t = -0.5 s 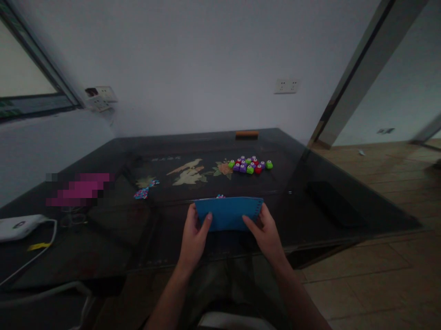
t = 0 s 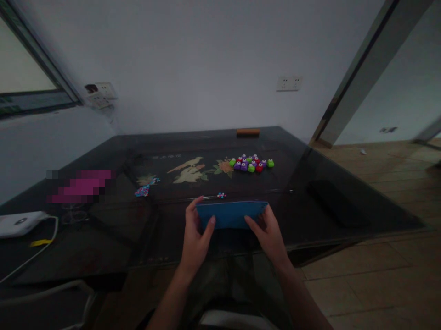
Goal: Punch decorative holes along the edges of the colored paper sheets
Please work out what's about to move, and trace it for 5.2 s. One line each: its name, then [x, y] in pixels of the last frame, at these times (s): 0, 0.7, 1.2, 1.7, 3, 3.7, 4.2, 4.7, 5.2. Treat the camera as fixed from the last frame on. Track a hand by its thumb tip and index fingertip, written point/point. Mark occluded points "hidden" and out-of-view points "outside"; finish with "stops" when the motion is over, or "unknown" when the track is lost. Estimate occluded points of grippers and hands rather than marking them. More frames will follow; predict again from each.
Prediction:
blue hole-punched paper sheets: [232, 215] [232, 216] [232, 214] [231, 214] [228, 215] [210, 202] stops
left hand: [213, 215]/[201, 197] [210, 214]/[211, 206] [210, 214]/[209, 200] [211, 213]/[203, 197] [211, 211]/[209, 205] [196, 204]/[191, 197] stops
right hand: [247, 216]/[251, 203] [255, 208]/[252, 202] [253, 207]/[251, 200] [252, 208]/[252, 200] [243, 213]/[244, 203] [240, 220]/[237, 213] [242, 218]/[236, 210] [241, 220]/[237, 210] [238, 223]/[236, 211]

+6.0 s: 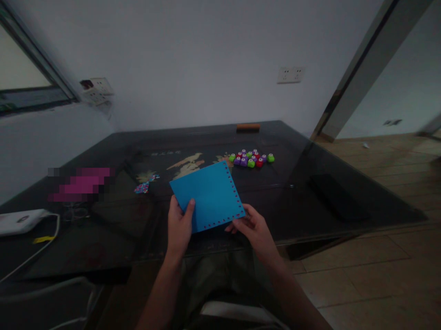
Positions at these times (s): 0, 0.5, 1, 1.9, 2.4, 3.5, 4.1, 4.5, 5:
blue hole-punched paper sheets: [207, 196] [209, 196] [209, 196] [211, 194] [211, 193] [214, 211] [196, 185] [181, 189] [182, 194]
left hand: [193, 199]/[188, 193] [195, 199]/[190, 194] [195, 200]/[189, 193] [196, 201]/[187, 191] [196, 201]/[186, 191] [197, 215]/[192, 206] [180, 185]/[178, 177] [172, 186]/[170, 183] [172, 190]/[171, 187]
right hand: [233, 219]/[233, 210] [230, 220]/[234, 212] [230, 221]/[236, 207] [221, 228]/[221, 228] [217, 229]/[218, 229] [235, 213]/[234, 209] [246, 207]/[243, 202] [251, 207]/[246, 205] [250, 208]/[247, 206]

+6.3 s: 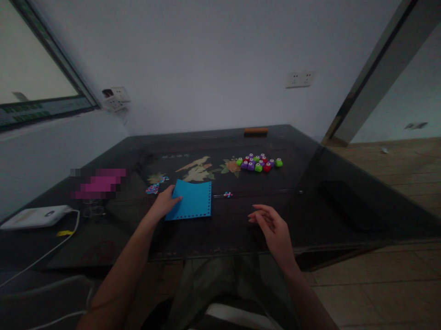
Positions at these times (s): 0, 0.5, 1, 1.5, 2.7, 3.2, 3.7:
bunch of colorful craft punches: [258, 163] [258, 163] [258, 163] [257, 161] [221, 164] [199, 168] [198, 171]
left hand: [181, 196]/[178, 188] [181, 197]/[181, 193] [206, 180]/[208, 180] [251, 158]/[252, 153] [220, 161]/[222, 159] [198, 165]/[201, 163] [198, 169]/[199, 165]
right hand: [257, 214]/[255, 208] [256, 214]/[254, 208] [277, 171]/[273, 169] [264, 158]/[262, 154] [222, 160]/[222, 159] [199, 165]/[201, 163] [199, 169]/[199, 164]

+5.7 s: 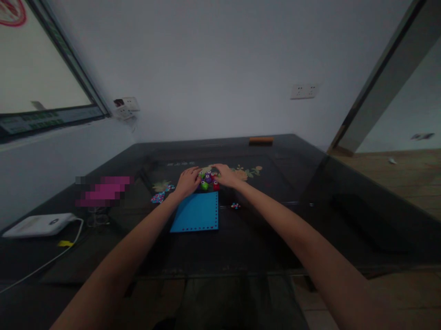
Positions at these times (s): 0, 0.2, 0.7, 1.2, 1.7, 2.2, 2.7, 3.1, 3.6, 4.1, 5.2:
left hand: [200, 176]/[203, 170] [211, 183]/[215, 181] [241, 257]/[233, 260] [241, 256]/[234, 258] [241, 253]/[233, 254] [242, 257]/[234, 259] [241, 263]/[234, 264] [241, 262]/[235, 264] stops

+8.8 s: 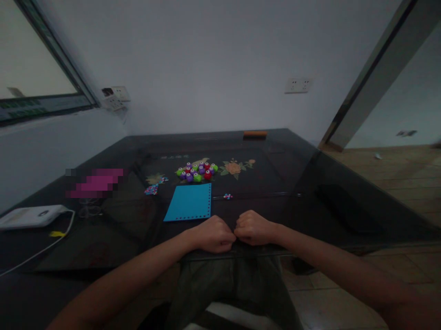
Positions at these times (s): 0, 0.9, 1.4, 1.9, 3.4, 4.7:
left hand: [229, 243]/[223, 247] [229, 243]/[223, 246] [230, 243]/[223, 246] [226, 228]/[215, 231] [185, 193]/[187, 184] [182, 185]/[181, 184]
right hand: [237, 235]/[243, 238] [237, 235]/[242, 238] [237, 234]/[242, 237] [240, 223]/[242, 226] [203, 193]/[208, 182] [205, 190]/[207, 182]

